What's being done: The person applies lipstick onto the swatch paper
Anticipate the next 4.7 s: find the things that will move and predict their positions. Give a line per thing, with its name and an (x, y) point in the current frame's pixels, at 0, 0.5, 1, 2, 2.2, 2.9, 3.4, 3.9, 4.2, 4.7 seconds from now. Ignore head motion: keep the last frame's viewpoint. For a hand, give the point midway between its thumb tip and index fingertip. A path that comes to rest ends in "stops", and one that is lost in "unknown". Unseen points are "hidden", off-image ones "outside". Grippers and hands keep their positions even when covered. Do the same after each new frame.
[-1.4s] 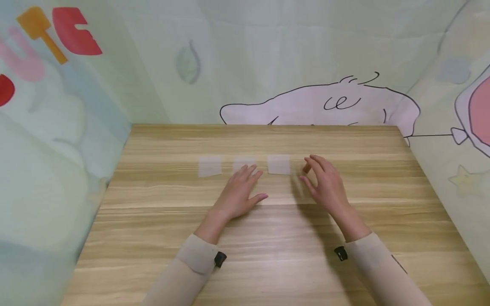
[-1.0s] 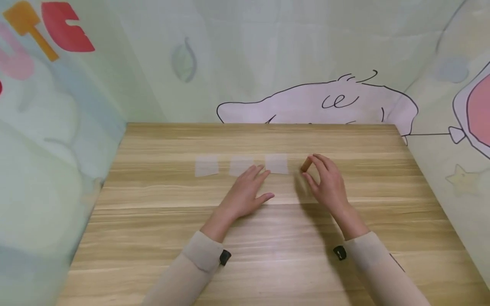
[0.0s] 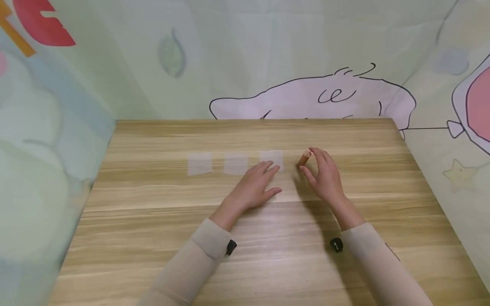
red lipstick in rose-gold tube: (300, 164) (300, 164) (300, 165) (299, 165) (298, 165) (294, 168) (287, 171) (278, 173) (272, 175) (261, 176)
rose-gold lipstick cap: (305, 157) (305, 157) (304, 158) (302, 159) (299, 159) (284, 164) (274, 170) (264, 173) (258, 175) (248, 176)
left hand: (270, 177) (272, 174) (272, 174) (265, 173) (264, 172) (258, 170) (258, 171) (254, 173) (252, 175) (245, 177)
right hand: (295, 157) (295, 156) (289, 166) (286, 166) (285, 166) (276, 167) (270, 171) (262, 174) (256, 175) (246, 177)

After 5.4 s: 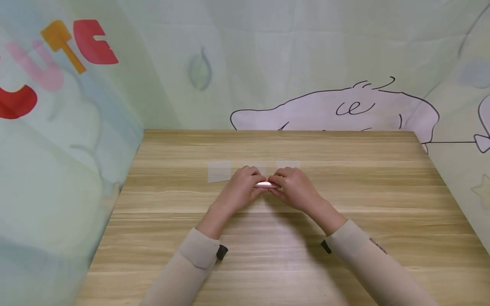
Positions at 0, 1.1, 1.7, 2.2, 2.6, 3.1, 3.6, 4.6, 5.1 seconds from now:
red lipstick in rose-gold tube: (273, 184) (285, 177) (290, 175) (291, 175) (291, 175) (291, 175) (289, 175) (285, 176) (282, 178)
rose-gold lipstick cap: (261, 184) (230, 178) (205, 179) (191, 181) (177, 184) (167, 193) stops
left hand: (258, 186) (229, 179) (204, 181) (190, 182) (176, 184) (165, 192) (167, 181) (217, 178) (234, 179)
right hand: (259, 185) (272, 179) (277, 178) (278, 178) (278, 177) (277, 177) (276, 177) (275, 178) (272, 180)

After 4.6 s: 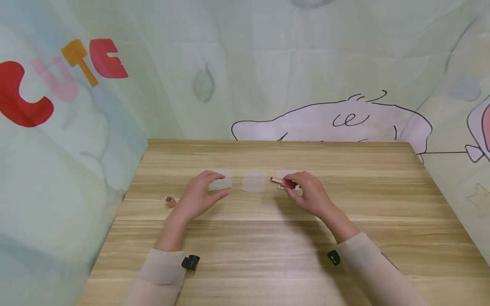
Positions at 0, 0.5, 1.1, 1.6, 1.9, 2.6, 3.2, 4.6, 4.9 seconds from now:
red lipstick in rose-gold tube: (284, 183) (281, 184) (278, 186) (273, 188) (269, 188) (267, 188) (267, 187) (264, 186) (262, 180)
left hand: (218, 185) (234, 185) (246, 186) (254, 187) (257, 189) (255, 190) (255, 190) (252, 188) (249, 182)
right hand: (274, 185) (271, 186) (268, 187) (263, 189) (261, 189) (259, 189) (260, 188) (258, 183) (258, 177)

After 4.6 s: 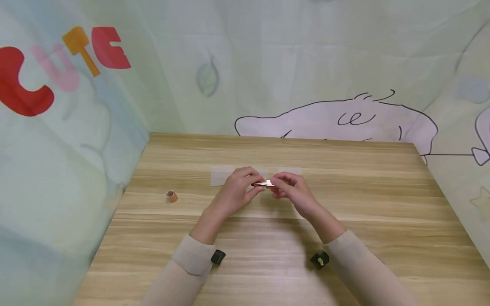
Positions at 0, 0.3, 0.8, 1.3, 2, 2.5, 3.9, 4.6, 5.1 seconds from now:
red lipstick in rose-gold tube: (267, 184) (266, 178) (269, 175) (268, 174) (269, 172) (268, 172) (243, 167) (232, 169) (231, 169)
left hand: (255, 186) (253, 180) (230, 182) (216, 185) (213, 190) (213, 192) (211, 197) (210, 197) unknown
right hand: (262, 180) (262, 175) (265, 172) (265, 171) (266, 169) (266, 170) (239, 163) (222, 167) (219, 167)

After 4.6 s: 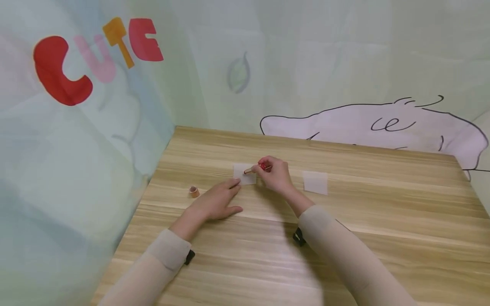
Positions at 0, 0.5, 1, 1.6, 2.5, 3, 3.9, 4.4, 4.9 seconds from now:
red lipstick in rose-gold tube: (256, 169) (254, 169) (253, 173) (255, 165) (279, 156) (292, 159) (295, 165) (294, 169) (292, 173)
right hand: (246, 166) (243, 166) (243, 170) (247, 163) (275, 153) (286, 156) (288, 162) (284, 166) (281, 170)

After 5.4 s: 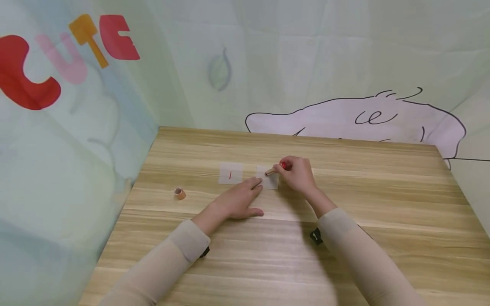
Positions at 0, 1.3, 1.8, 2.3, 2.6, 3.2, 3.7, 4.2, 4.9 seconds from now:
red lipstick in rose-gold tube: (277, 169) (281, 165) (297, 162) (310, 164) (314, 165) (319, 168) (320, 168) (316, 170) (312, 170)
right hand: (267, 166) (272, 163) (289, 160) (301, 161) (306, 162) (311, 165) (311, 165) (306, 166) (303, 168)

